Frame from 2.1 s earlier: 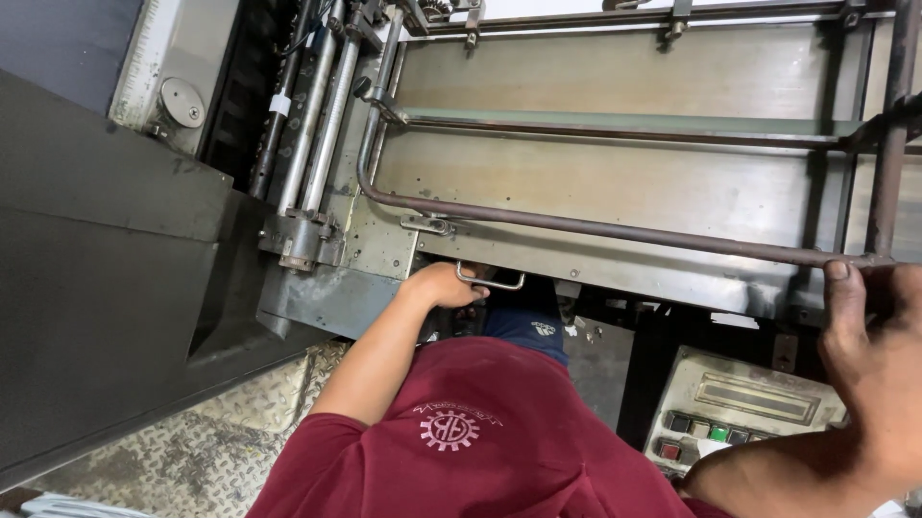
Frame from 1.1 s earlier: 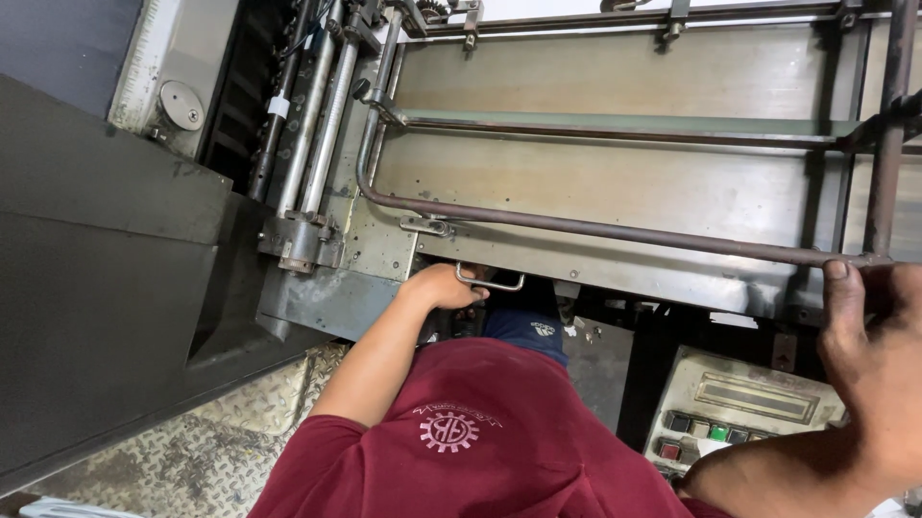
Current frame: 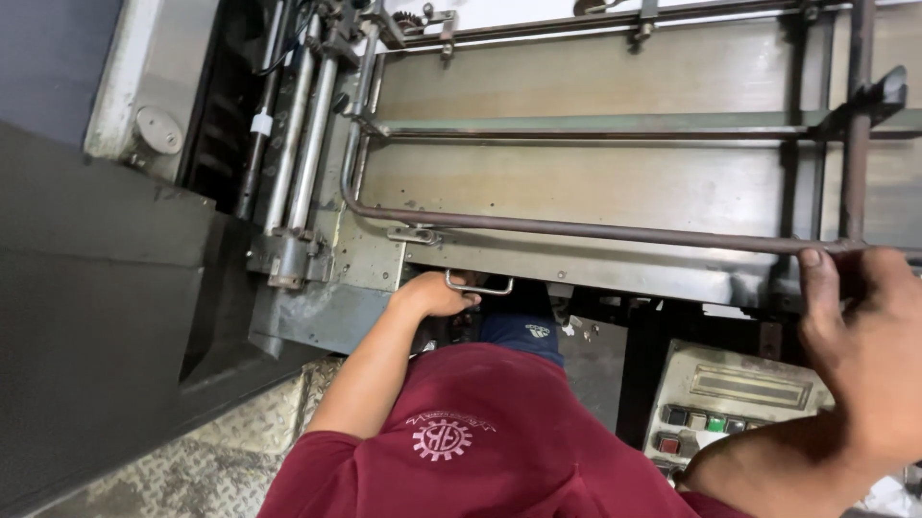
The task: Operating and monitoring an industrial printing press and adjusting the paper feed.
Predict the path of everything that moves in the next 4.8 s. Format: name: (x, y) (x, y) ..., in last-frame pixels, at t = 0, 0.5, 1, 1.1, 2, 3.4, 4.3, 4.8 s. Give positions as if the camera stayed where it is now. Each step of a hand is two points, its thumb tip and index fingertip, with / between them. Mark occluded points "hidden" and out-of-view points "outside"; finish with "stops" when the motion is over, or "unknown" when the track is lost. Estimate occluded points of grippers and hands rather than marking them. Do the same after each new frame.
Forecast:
left hand: (477, 302)/(464, 298) (471, 291)/(476, 292) (490, 298)/(487, 291) (490, 299)/(488, 291) (491, 296)/(490, 280) (456, 265)/(454, 254) (459, 265)/(450, 248) unknown
right hand: (821, 265)/(843, 289) (866, 257)/(907, 284) (866, 270)/(905, 296) (866, 271)/(904, 295) (917, 299)/outside (915, 308)/outside (904, 310)/outside (908, 294)/outside

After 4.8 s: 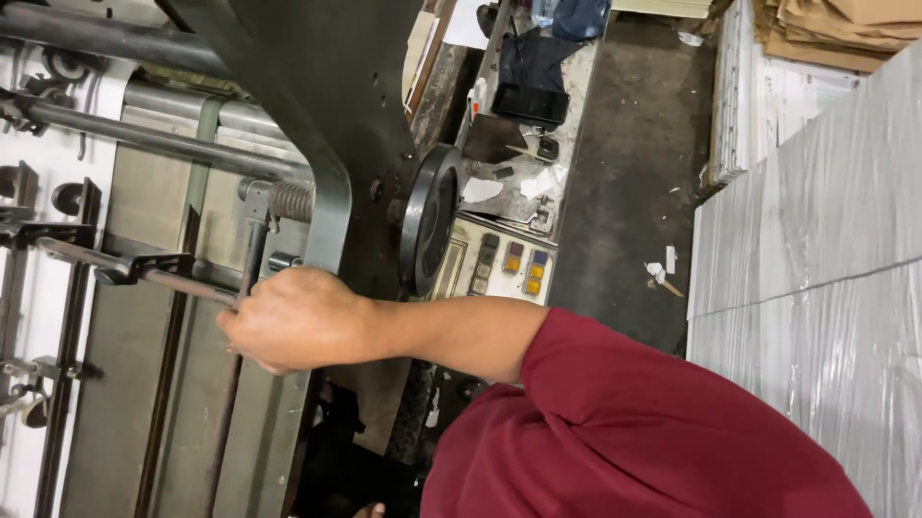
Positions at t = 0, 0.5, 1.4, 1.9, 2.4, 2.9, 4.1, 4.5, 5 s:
right hand: (238, 348)/(259, 321) (230, 354)/(228, 339) (191, 417)/(215, 380) (231, 393)/(241, 367) (230, 392)/(244, 371) (230, 403)/(249, 371) (208, 378)/(235, 347) (204, 380)/(228, 348) (204, 379)/(236, 347)

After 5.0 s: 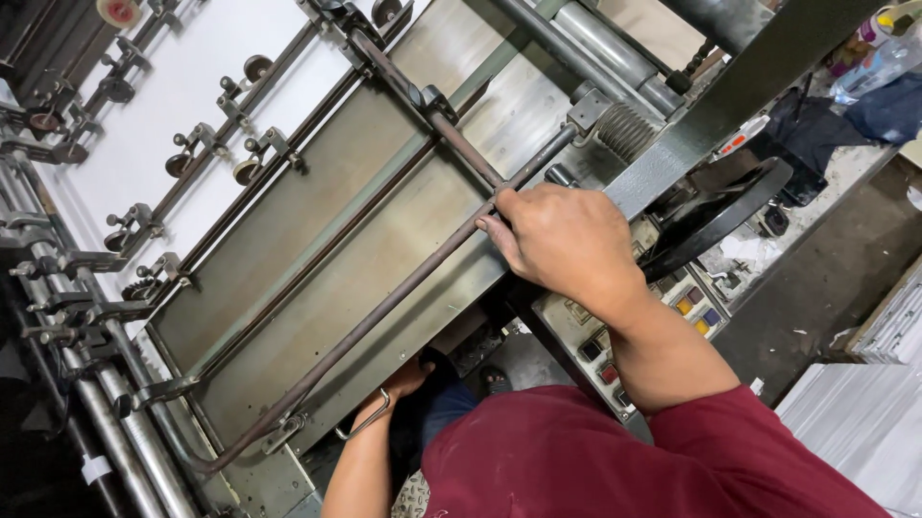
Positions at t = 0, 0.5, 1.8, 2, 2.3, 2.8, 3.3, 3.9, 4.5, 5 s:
left hand: (434, 367)/(421, 348) (432, 369)/(418, 346) (404, 343)/(406, 320) (395, 340)/(403, 318) (392, 333)/(407, 315) (389, 339)/(402, 323) (394, 349)/(402, 337) (404, 355)/(400, 344) (431, 353)/(421, 333) (435, 358)/(422, 333)
right hand: (481, 224)/(517, 218) (475, 230)/(504, 221) (501, 228)/(522, 217) (495, 227)/(519, 215) (487, 223)/(516, 214) (505, 215)/(526, 208) (513, 206)/(529, 200) (500, 205)/(522, 197) (458, 213)/(495, 210) (473, 212)/(510, 210)

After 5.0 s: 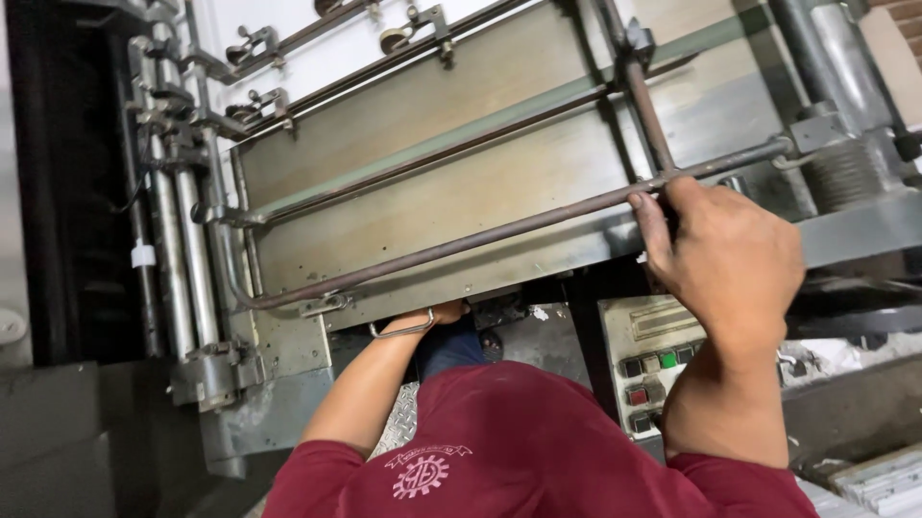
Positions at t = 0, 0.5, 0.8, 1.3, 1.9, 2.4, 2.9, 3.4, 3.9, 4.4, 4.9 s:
left hand: (468, 304)/(467, 275) (466, 282)/(471, 270) (450, 265)/(468, 254) (456, 268)/(470, 254) (460, 269)/(473, 258) (451, 277)/(464, 267) (446, 276)/(459, 268) (445, 273)/(459, 268) (447, 282)/(460, 278) (446, 282)/(459, 281) (443, 287)/(456, 286)
right hand: (642, 195)/(681, 214) (630, 218)/(656, 222) (631, 210)/(657, 218) (623, 208)/(650, 220) (633, 212)/(651, 208) (631, 201)/(654, 207) (632, 203)/(654, 209) (635, 200)/(661, 209) (629, 200)/(657, 210) (636, 196)/(663, 204) (641, 197)/(663, 201)

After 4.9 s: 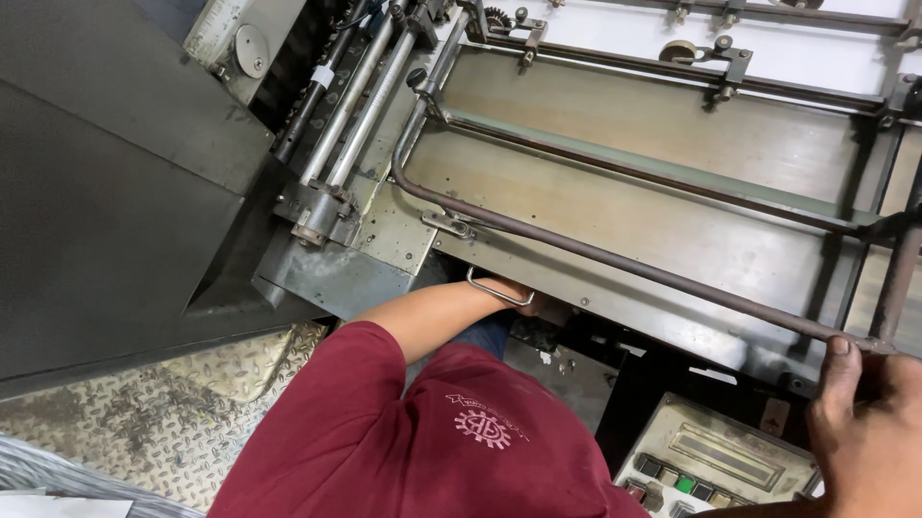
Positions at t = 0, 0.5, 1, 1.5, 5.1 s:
left hand: (543, 300)/(551, 307) (543, 303)/(550, 312) (545, 304)/(551, 314) (547, 302)/(552, 314) (557, 340)/(543, 332)
right hand: (841, 361)/(852, 378) (843, 360)/(855, 375) (842, 357)/(854, 379) (843, 359)/(853, 378) outside

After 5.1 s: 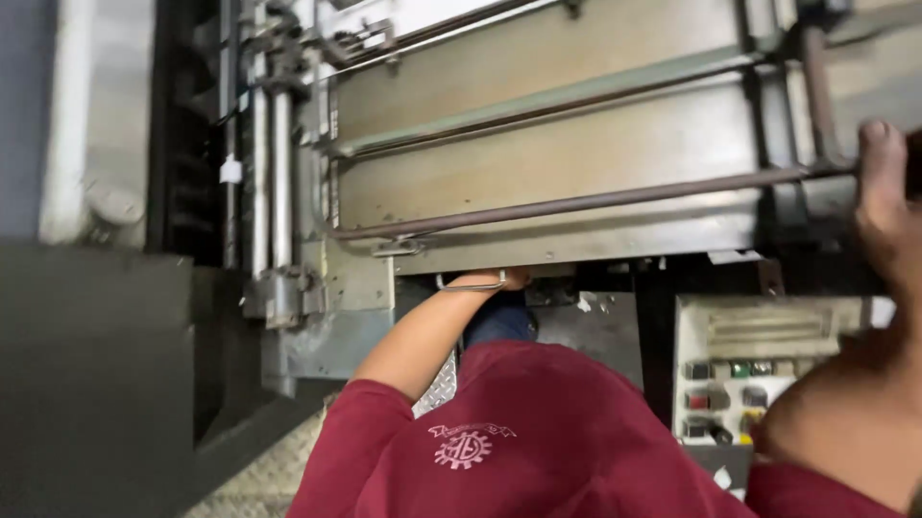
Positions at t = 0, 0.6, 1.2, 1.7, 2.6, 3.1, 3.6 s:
left hand: (538, 312)/(525, 310) (543, 298)/(541, 264) (519, 296)/(519, 265) (462, 308)/(460, 280) (546, 259)/(571, 252) (558, 257)/(587, 249) (570, 276)/(596, 264)
right hand: (884, 165)/(870, 182) (848, 163)/(887, 193) (842, 163)/(883, 187) unknown

